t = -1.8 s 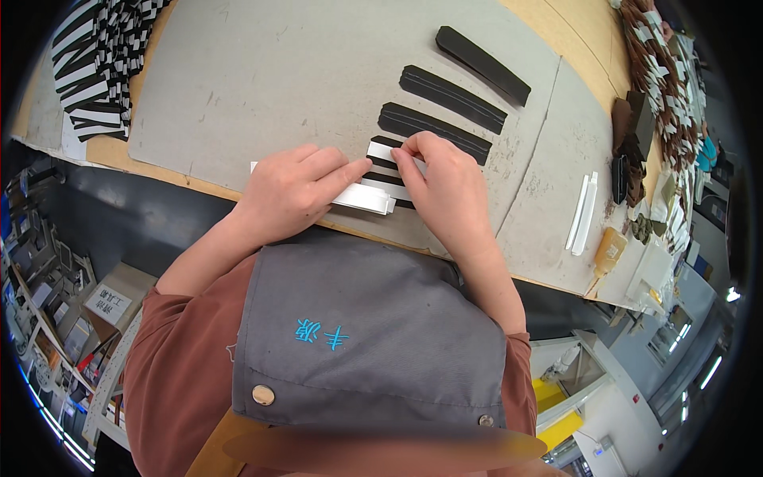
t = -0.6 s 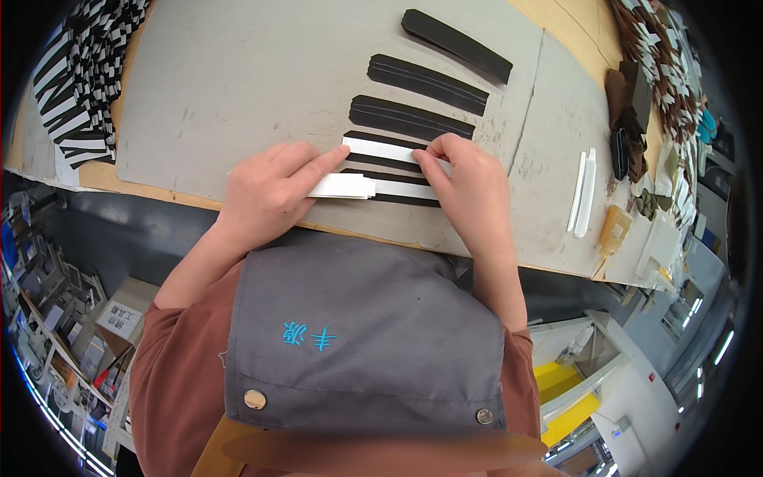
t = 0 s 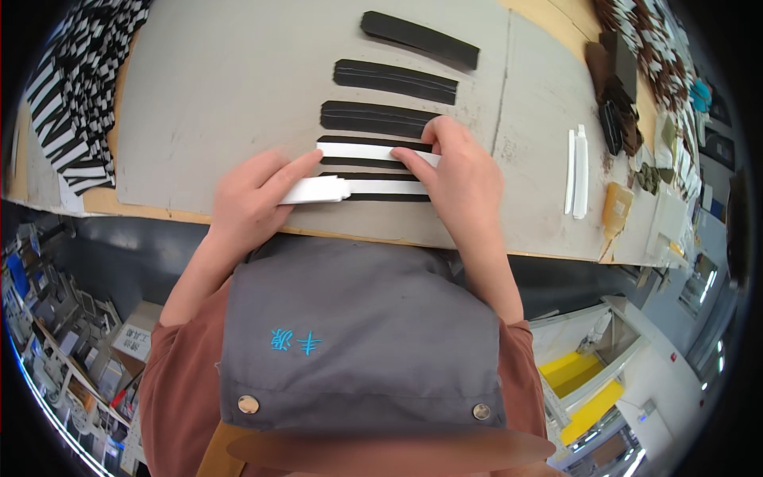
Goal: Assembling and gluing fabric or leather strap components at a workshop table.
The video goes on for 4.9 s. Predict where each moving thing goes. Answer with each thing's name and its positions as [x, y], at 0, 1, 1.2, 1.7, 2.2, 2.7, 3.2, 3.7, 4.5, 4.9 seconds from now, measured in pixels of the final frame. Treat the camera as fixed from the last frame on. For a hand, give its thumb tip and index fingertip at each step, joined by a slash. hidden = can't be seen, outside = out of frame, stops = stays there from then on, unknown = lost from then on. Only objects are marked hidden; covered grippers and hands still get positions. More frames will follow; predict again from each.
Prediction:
bundle of white strips: [304, 191] [381, 190] [384, 192] [350, 187] [311, 201] [296, 181] [339, 199] [341, 197] [347, 188] [346, 187]
single white strip: [376, 153] [385, 151] [390, 153] [379, 151] [373, 150] [345, 150] [383, 154] stops
single white strip: hidden hidden hidden hidden hidden hidden hidden [366, 198] [368, 209] [382, 205]
left hand: [282, 189]/[314, 156] [358, 187]/[406, 162] [362, 187]/[407, 161] [329, 186]/[363, 156] [297, 196]/[322, 166] [297, 176]/[323, 188] [346, 186]/[362, 212] [349, 183]/[366, 208] [366, 185]/[378, 199] [363, 200]/[362, 202]
right hand: [408, 151]/[432, 153] [427, 197]/[432, 174] [431, 197]/[433, 174] [427, 194]/[436, 163] [361, 190]/[352, 152] [361, 183]/[351, 155] [379, 183]/[386, 169] [405, 190]/[409, 182] [433, 192]/[432, 181] [395, 208]/[394, 196]

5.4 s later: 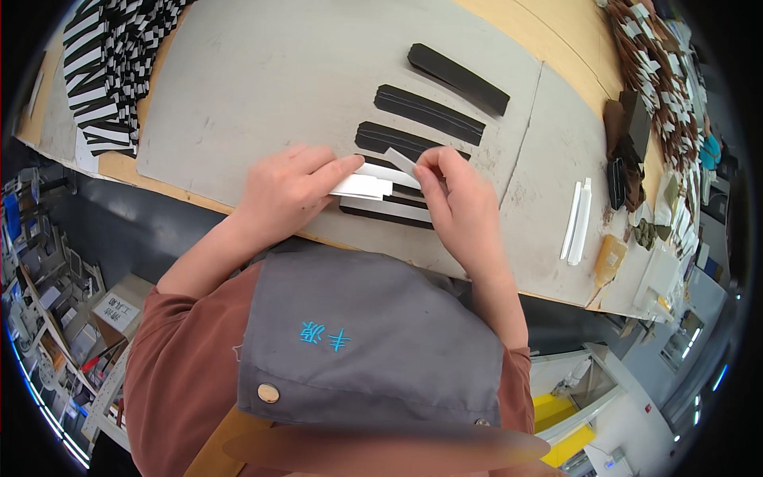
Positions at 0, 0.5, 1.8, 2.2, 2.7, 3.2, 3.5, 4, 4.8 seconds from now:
bundle of white strips: [348, 186] [347, 179] [344, 170] [344, 169] [402, 193] [410, 185] [410, 184] [333, 163] [330, 178]
single white strip: [412, 168] [391, 142] [406, 147] [407, 148] [411, 150] [417, 150] [418, 152] [413, 149] [408, 147]
left hand: [334, 187]/[357, 165] [337, 174]/[362, 149] [316, 171]/[359, 136] [317, 168]/[361, 136] [372, 187]/[424, 165] [378, 181]/[435, 163] [382, 179]/[436, 159] [315, 167]/[353, 135] [329, 174]/[348, 149]
right hand: [416, 173]/[423, 171] [391, 139]/[402, 144] [435, 149]/[446, 156] [435, 151]/[452, 155] [452, 199]/[463, 183] [445, 203]/[454, 179] [441, 204]/[456, 171] [440, 202]/[467, 167] [397, 190]/[410, 150]

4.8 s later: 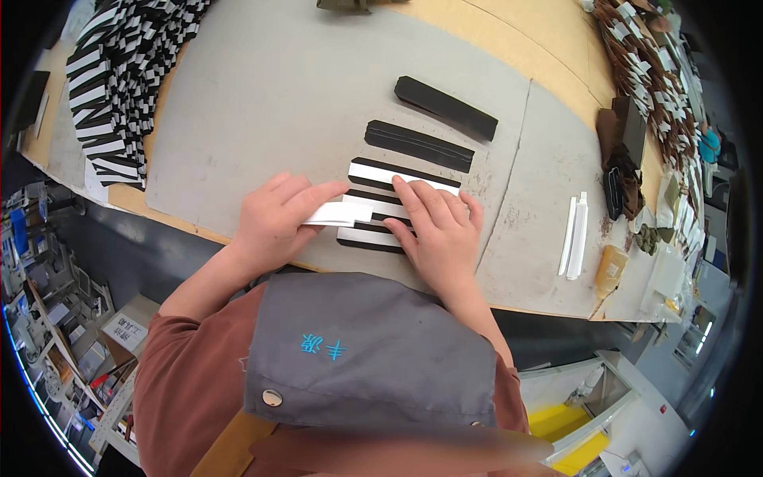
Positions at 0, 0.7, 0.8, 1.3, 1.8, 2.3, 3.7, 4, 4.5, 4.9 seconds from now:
bundle of white strips: [325, 213] [337, 224] [345, 223] [391, 234] [392, 220] [406, 217] [354, 180] [355, 174] [348, 173] [347, 171]
single white strip: hidden hidden hidden [429, 234] [432, 233] hidden [389, 142] [390, 141] [414, 149] [410, 148]
left hand: [325, 210]/[341, 186] [357, 204]/[363, 233] [357, 203]/[363, 231] [414, 246]/[410, 238] [410, 232]/[414, 232] [408, 233]/[407, 216] [341, 176]/[367, 151] [340, 175]/[369, 144] [328, 173]/[365, 141] [327, 172]/[363, 140]
right hand: [391, 221]/[400, 183] [531, 231]/[536, 222] [543, 234]/[548, 227] [444, 249]/[443, 230] [463, 227]/[454, 221] [429, 235]/[437, 229] [391, 140]/[404, 144] [392, 140]/[405, 145] [443, 157]/[455, 163] [440, 155]/[454, 161]

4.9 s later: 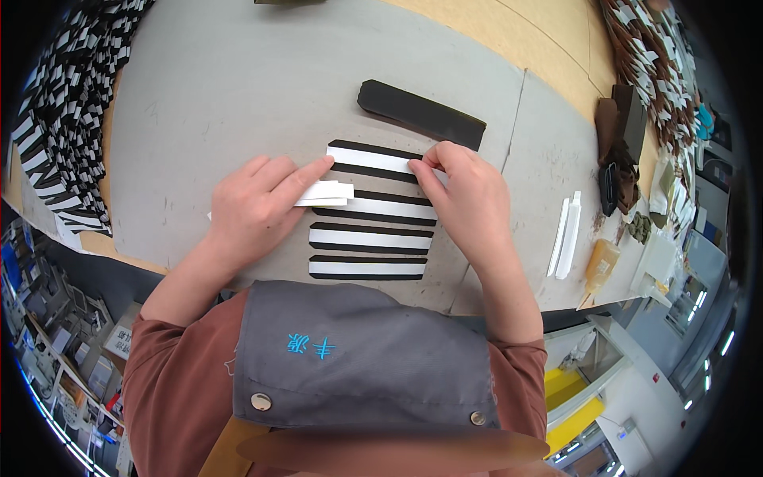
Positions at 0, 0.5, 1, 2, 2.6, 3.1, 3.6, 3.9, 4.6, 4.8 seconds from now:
bundle of white strips: [312, 194] [314, 205] [384, 197] [434, 257] [500, 216] [540, 237] [540, 237] [541, 238] [536, 242] [534, 243]
single white strip: [381, 162] [392, 164] [401, 164] [406, 179] stops
left hand: [292, 194]/[326, 158] [297, 197]/[330, 163] [367, 188]/[411, 168] [424, 262]/[464, 251] [453, 230]/[470, 171] unknown
right hand: [417, 165]/[434, 170] [454, 184]/[475, 187] [436, 208]/[447, 181] [407, 278]/[433, 204] [489, 217]/[482, 213] [542, 225]/[527, 225] [536, 227]/[524, 225] [534, 226]/[524, 224] [530, 230]/[520, 228] [529, 231]/[520, 228]

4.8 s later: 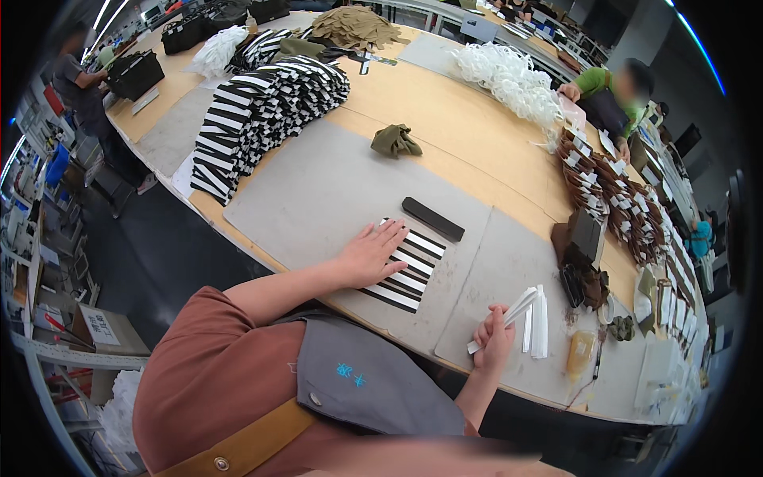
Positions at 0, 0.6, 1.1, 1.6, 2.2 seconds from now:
single white strip: [398, 287] [398, 287] [398, 287] [398, 287] [406, 273]
black strap piece: [391, 296] [391, 296] [391, 300] [391, 291] [398, 275]
black strap piece: [398, 287] [398, 287] [398, 287] [398, 287] [406, 273]
left hand: [404, 265]/[404, 228] [389, 283]/[398, 267] [374, 301]/[380, 289] [376, 291]/[384, 282] [383, 269]/[393, 260]

